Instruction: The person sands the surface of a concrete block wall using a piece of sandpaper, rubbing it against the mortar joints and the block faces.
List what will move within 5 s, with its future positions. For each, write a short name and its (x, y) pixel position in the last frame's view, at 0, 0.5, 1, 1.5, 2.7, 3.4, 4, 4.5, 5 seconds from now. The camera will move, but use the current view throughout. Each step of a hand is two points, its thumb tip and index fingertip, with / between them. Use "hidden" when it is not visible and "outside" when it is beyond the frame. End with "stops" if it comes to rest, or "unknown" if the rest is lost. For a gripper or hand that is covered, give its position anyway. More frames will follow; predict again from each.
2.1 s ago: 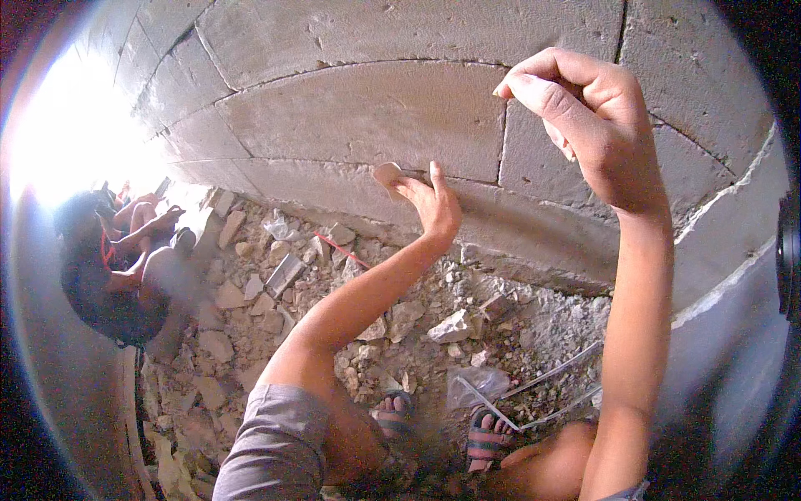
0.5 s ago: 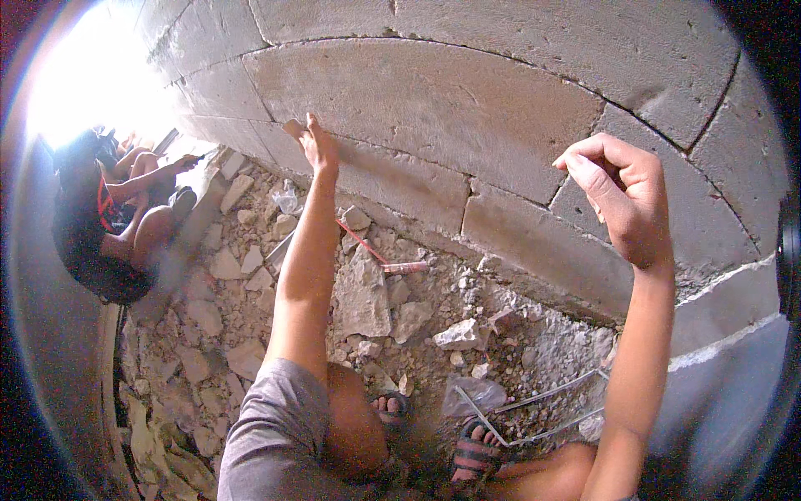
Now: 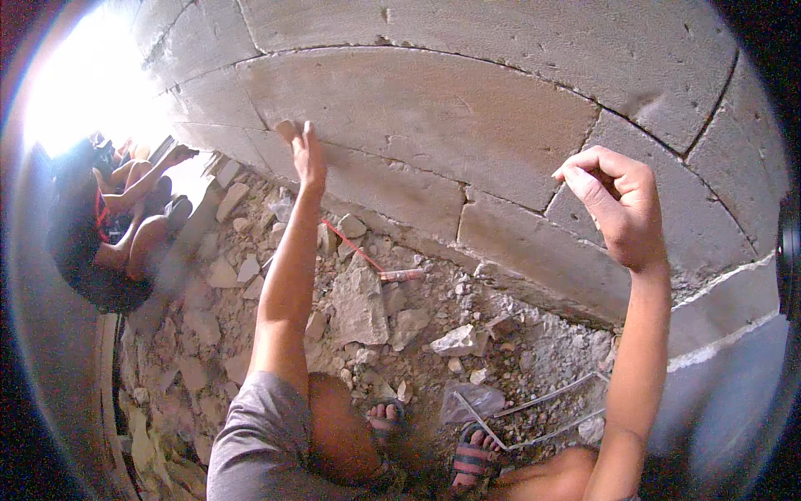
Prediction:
brown sandpaper piece: (287, 130) (290, 131) (291, 133) (311, 137) (340, 141) (310, 139) (287, 127) (269, 128) (265, 132)
left hand: (311, 129)/(300, 132) (320, 126)/(300, 127) (318, 142)/(306, 125) (335, 129)/(318, 132) (380, 146)/(349, 138) (325, 130)/(317, 134) (294, 114)/(291, 126) (275, 116)/(268, 122) (270, 131)/(273, 129)
right hand: (573, 173)/(566, 185) (528, 164)/(526, 179) (559, 170)/(554, 184) (530, 163)/(527, 180) (562, 178)/(556, 194) (550, 186)/(547, 198) (551, 204)/(547, 210) (553, 433)/(555, 422) (563, 415)/(562, 409)

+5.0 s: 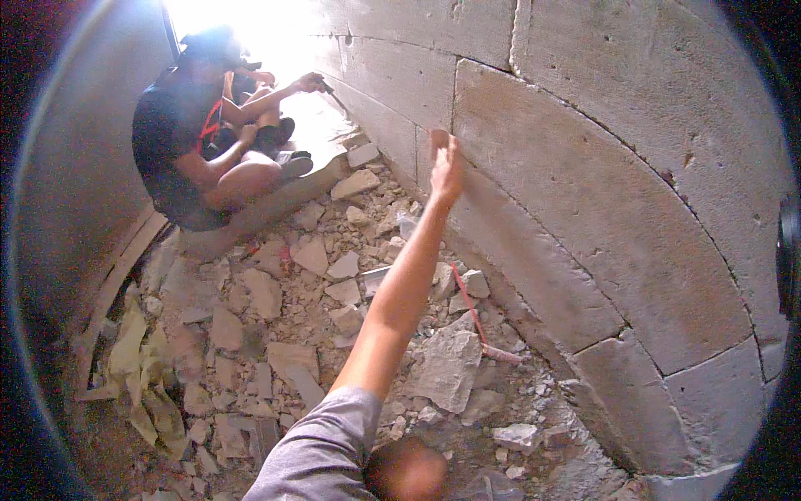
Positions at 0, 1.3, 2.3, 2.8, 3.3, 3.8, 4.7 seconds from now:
brown sandpaper piece: (439, 142) (427, 141) (420, 93) (475, 136) (580, 143) (458, 115) (495, 78)
left hand: (450, 145)/(446, 142) (434, 129)/(439, 144) (439, 88)/(433, 102) (509, 136)/(486, 138) (619, 210)/(580, 148) (497, 116)/(469, 111) (529, 79)/(492, 82)

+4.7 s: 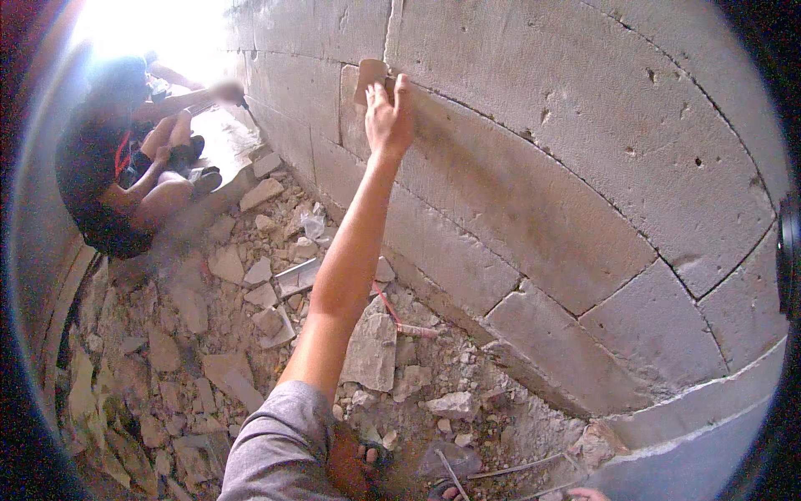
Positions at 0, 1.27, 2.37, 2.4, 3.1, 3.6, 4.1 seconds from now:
brown sandpaper piece: (370, 78) (379, 96) (503, 147) (503, 146) (494, 123) (472, 110) (434, 94)
left hand: (399, 74)/(370, 81) (420, 100)/(382, 100) (538, 212)/(509, 153) (538, 209)/(508, 151) (539, 175)/(490, 128) (536, 143)/(468, 115) (474, 117)/(421, 94)
right hand: (575, 500)/(572, 491) (558, 484)/(556, 475) (565, 499)/(563, 485) (565, 500)/(564, 486) stops

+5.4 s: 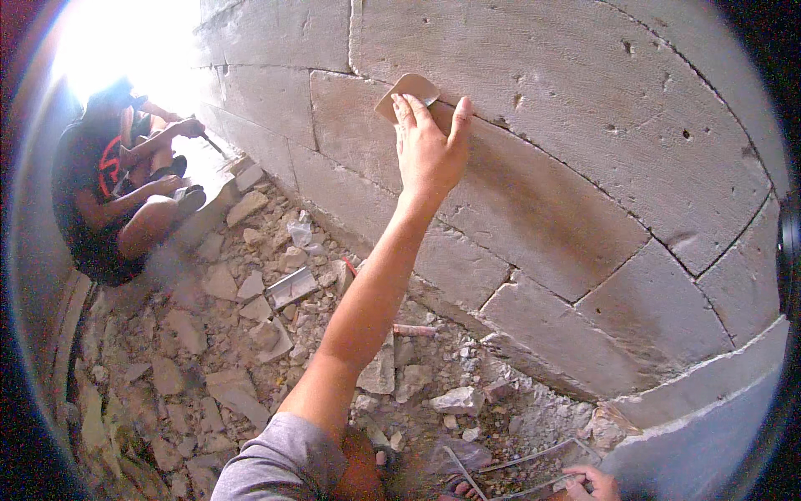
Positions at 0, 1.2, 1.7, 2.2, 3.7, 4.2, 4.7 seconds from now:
brown sandpaper piece: (408, 95) (350, 74) (343, 78) (482, 100) (560, 136) (470, 95) (427, 6)
left hand: (460, 106)/(399, 94) (394, 71)/(348, 78) (399, 77)/(352, 77) (543, 148)/(480, 96) (598, 200)/(558, 131) (536, 132)/(470, 92) (509, 28)/(428, 1)
right hand: (569, 481)/(568, 469) (556, 472)/(554, 461) (555, 480)/(553, 467) (558, 486)/(558, 473) outside/(568, 489) outside/(571, 488) (566, 491)/(564, 478)

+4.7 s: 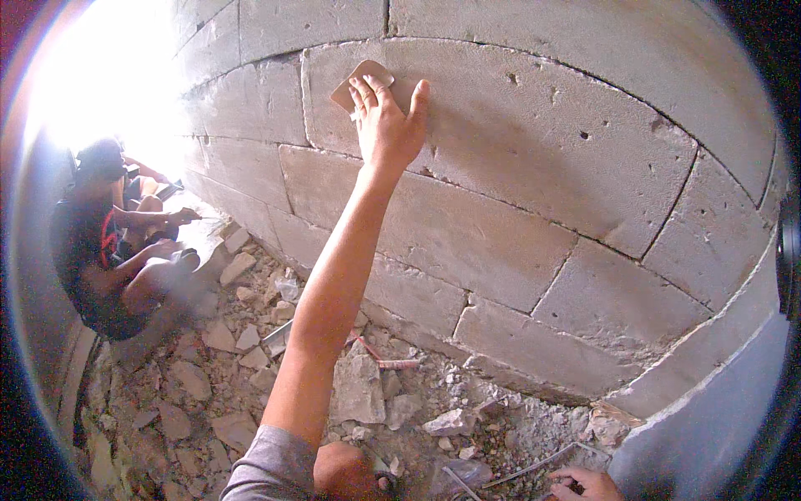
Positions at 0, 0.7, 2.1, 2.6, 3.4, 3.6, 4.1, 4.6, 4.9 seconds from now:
brown sandpaper piece: (362, 84) (356, 39) (515, 36) (377, 30) (381, 33) (383, 41) (370, 10) (426, 112) (499, 155)
left hand: (426, 89)/(364, 77) (414, 49)/(358, 33) (573, 99)/(525, 32) (442, 38)/(382, 23) (457, 60)/(389, 28) (455, 70)/(389, 36) (431, 37)/(377, 9) (491, 134)/(431, 106) (552, 204)/(506, 154)
right hand: (557, 486)/(554, 474) (546, 472)/(544, 462) (555, 483)/(553, 470) (563, 486)/(560, 473) (548, 478)/(542, 464) (546, 482)/(540, 467) (546, 484)/(541, 470) (543, 489)/(539, 475) (541, 497)/(538, 482)

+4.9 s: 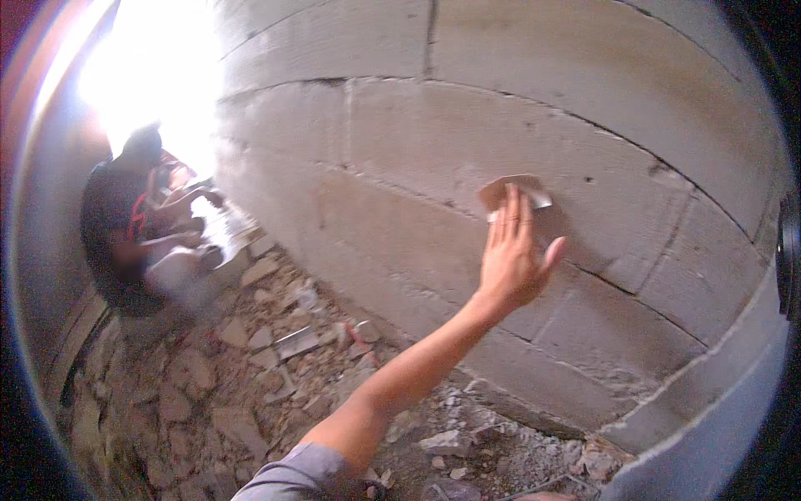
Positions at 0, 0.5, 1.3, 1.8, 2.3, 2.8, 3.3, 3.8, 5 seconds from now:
brown sandpaper piece: (514, 194) (395, 198) (456, 241) (385, 224) (388, 264) (478, 261) (448, 231) (526, 295) (469, 227)
left hand: (558, 240)/(521, 194) (436, 211)/(397, 199) (512, 254)/(461, 238) (418, 216)/(389, 223) (404, 239)/(391, 258) (518, 268)/(481, 262) (506, 253)/(459, 230) (551, 342)/(530, 295) (527, 267)/(480, 233)
right hand: outside/(525, 498) outside/(537, 498) outside/(532, 497) outside outside outside/(527, 495) outside/(533, 499) stops

